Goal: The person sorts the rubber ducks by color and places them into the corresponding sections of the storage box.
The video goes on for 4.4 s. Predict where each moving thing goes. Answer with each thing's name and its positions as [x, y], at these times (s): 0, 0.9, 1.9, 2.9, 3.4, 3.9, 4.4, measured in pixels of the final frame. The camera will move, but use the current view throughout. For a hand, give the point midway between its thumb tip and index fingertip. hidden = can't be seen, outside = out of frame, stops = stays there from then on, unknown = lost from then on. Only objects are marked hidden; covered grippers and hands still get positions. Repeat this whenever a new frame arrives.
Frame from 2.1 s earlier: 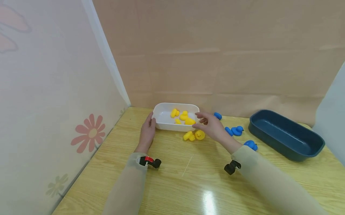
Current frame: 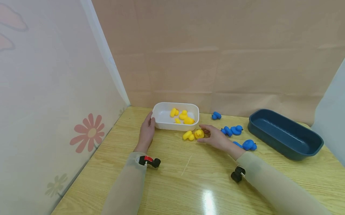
yellow rubber duck: [199, 134] [199, 134] [200, 134] [198, 119] [191, 115] [185, 114] [182, 112]
right hand: [201, 133] [202, 135] [202, 135] [200, 120] [193, 117] [187, 116] [184, 114]

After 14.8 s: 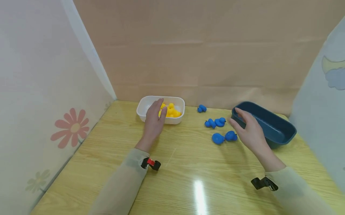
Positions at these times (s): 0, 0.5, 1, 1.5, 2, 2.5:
left hand: [167, 103] [187, 107] [199, 110] [207, 114] [213, 116] [223, 131]
right hand: [236, 114] [254, 121] [271, 125] [284, 128] [292, 132] [295, 134]

